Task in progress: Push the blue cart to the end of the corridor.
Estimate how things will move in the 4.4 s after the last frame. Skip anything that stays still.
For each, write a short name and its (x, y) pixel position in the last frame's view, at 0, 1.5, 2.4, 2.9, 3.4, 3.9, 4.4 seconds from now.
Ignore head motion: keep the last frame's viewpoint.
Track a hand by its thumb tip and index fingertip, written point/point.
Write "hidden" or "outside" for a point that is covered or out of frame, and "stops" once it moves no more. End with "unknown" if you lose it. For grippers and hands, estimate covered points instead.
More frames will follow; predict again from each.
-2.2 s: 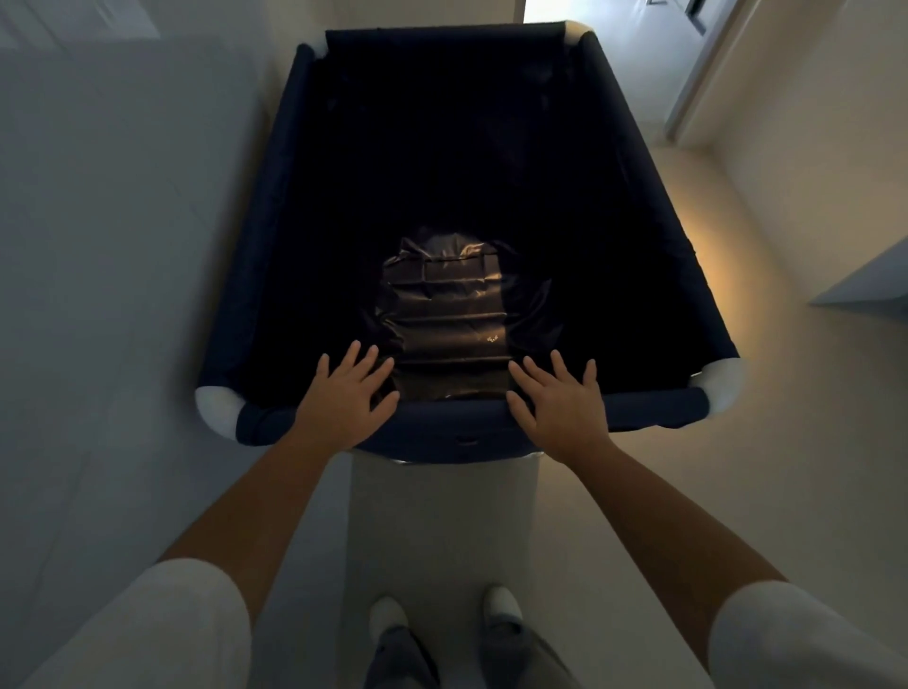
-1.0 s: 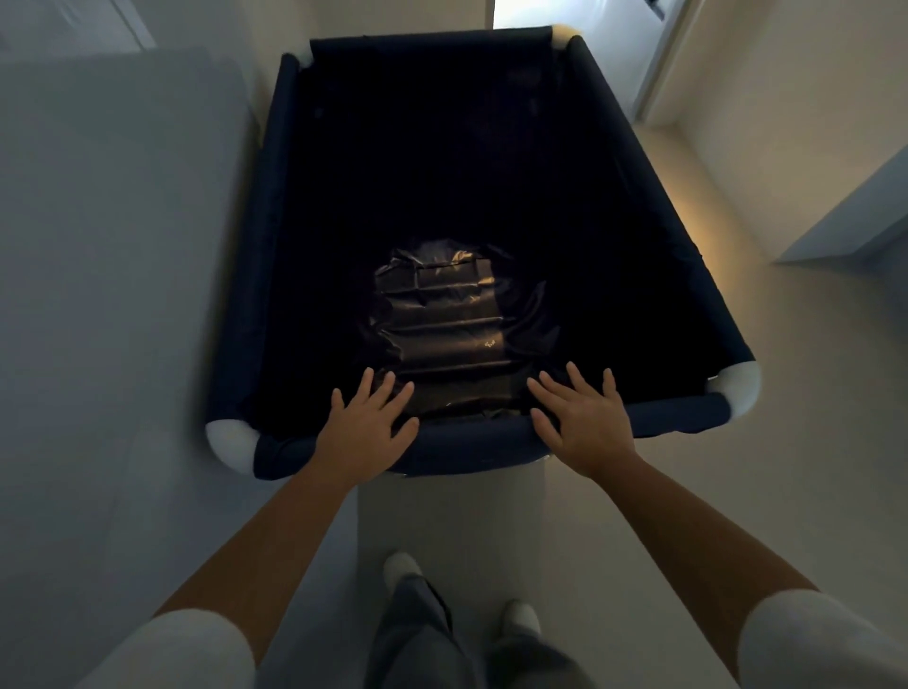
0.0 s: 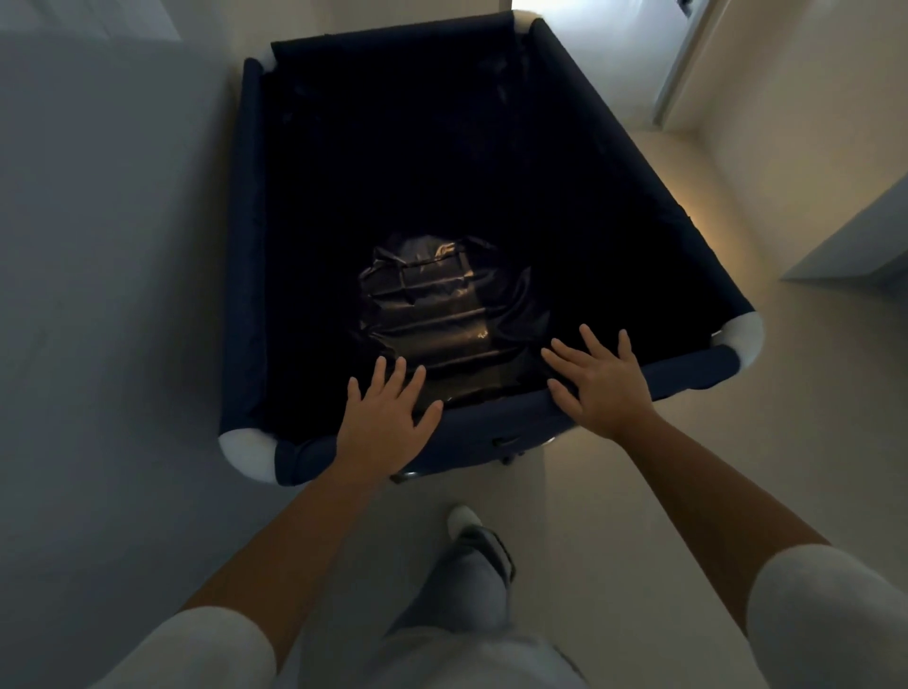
blue fabric cart: (448, 234) (439, 106) (372, 78) (363, 83) (362, 83) (361, 77) (368, 55)
left hand: (434, 401)/(419, 360) (407, 242)/(395, 216) (322, 200)/(325, 178) (324, 195)/(323, 167) (341, 194)/(346, 167) (344, 185)/(339, 157) (348, 157)/(344, 134)
right hand: (550, 379)/(546, 351) (502, 222)/(501, 205) (411, 193)/(419, 179) (414, 193)/(421, 175) (386, 194)/(395, 173) (384, 188)/(394, 168) (387, 158)/(396, 141)

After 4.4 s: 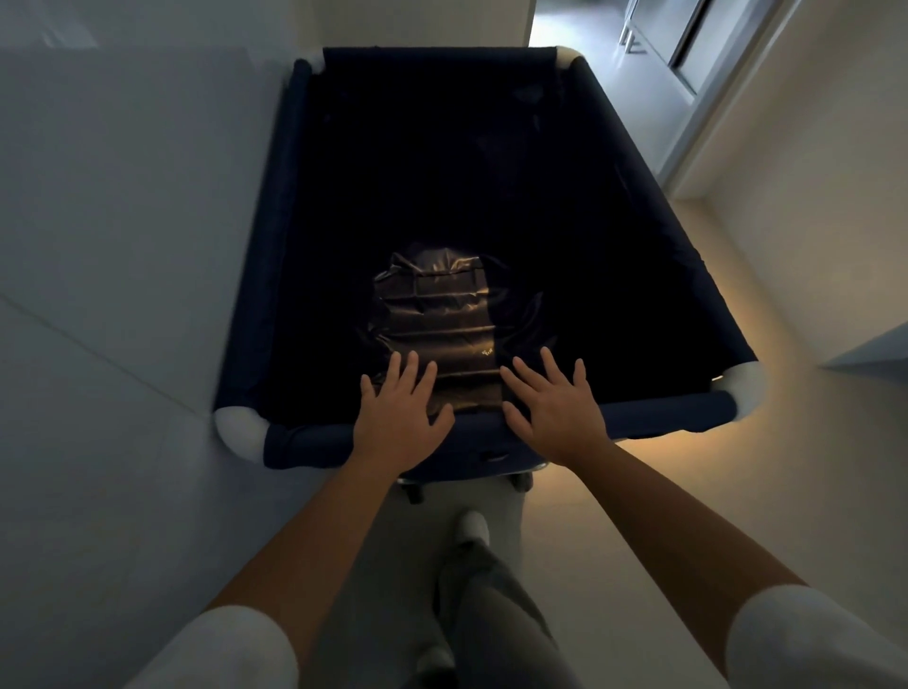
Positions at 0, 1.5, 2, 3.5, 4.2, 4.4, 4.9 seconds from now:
blue fabric cart: (468, 256) (451, 108) (445, 80) (455, 60) (456, 58) (452, 57) (437, 60)
left hand: (447, 402)/(430, 356) (423, 220)/(410, 192) (418, 186)/(408, 162) (431, 167)/(426, 146) (430, 166)/(426, 143) (432, 165)/(427, 142) (432, 163)/(428, 136)
right hand: (502, 402)/(503, 362) (464, 216)/(468, 198) (457, 183)/(462, 166) (467, 161)/(475, 151) (468, 162)/(476, 154) (468, 160)/(477, 151) (467, 153)/(475, 145)

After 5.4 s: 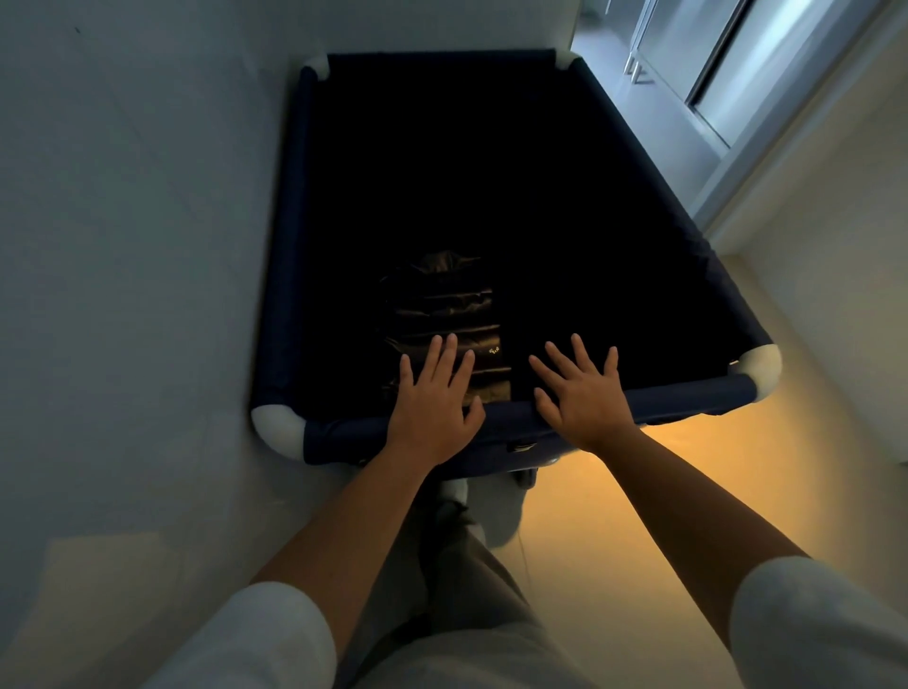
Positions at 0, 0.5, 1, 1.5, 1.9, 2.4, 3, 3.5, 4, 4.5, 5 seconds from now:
left hand: (476, 395)/(467, 345) (438, 399)/(430, 355) (423, 404)/(414, 364) (423, 404)/(412, 365) (423, 404)/(412, 365) (423, 408)/(411, 370) (423, 406)/(410, 367) (422, 405)/(412, 368) (482, 397)/(473, 352) (461, 402)/(451, 356) (461, 402)/(450, 356)

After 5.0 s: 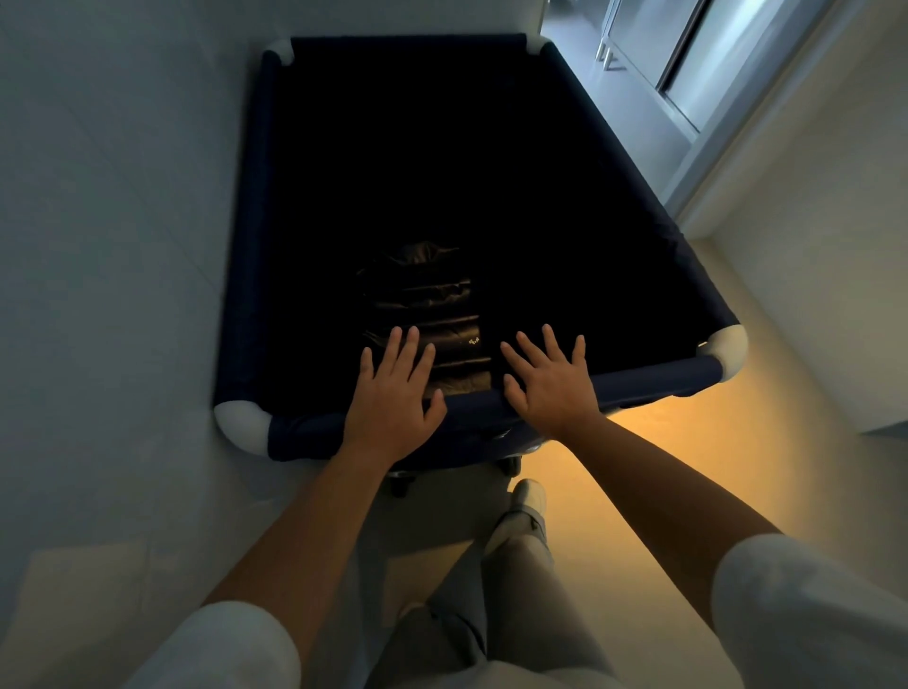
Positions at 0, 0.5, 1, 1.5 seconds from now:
blue fabric cart: (447, 236) (446, 234) (450, 235) (472, 229)

